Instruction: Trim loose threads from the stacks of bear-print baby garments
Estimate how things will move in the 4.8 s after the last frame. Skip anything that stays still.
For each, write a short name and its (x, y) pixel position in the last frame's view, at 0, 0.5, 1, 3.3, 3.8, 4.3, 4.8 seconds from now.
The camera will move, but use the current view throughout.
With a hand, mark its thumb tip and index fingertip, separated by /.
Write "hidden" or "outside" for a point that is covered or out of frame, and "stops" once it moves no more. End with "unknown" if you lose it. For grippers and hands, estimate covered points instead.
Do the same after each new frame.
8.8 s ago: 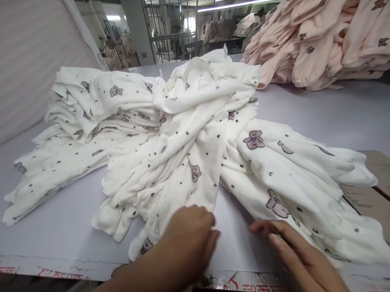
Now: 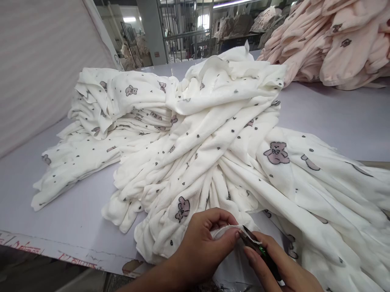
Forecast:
green-handled thread snips: hidden hidden hidden (247, 235) (254, 220) (258, 220) (262, 221)
white bear-print baby garment: (224, 217) (227, 215) (225, 217) (200, 254) stops
white bear-print baby garment: hidden hidden hidden (217, 200) (224, 202) (227, 204) (228, 206)
left hand: (239, 232)/(238, 231) (235, 246)/(245, 246) (239, 257)/(234, 241) (213, 203)/(214, 215) (230, 212)/(229, 211) (231, 217)/(235, 219) (228, 209)/(229, 208)

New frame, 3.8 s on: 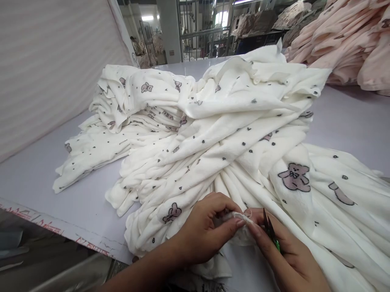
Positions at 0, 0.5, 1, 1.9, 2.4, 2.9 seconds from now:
green-handled thread snips: (272, 234) (276, 235) (281, 237) (290, 229) (292, 233) (294, 237)
white bear-print baby garment: (238, 209) (241, 213) (243, 214) (246, 215) (244, 213) (235, 219)
left hand: (244, 222)/(244, 220) (246, 227)/(250, 230) (243, 218)/(244, 217) (248, 223)/(250, 222) (247, 224)/(249, 223) (225, 221)/(217, 229)

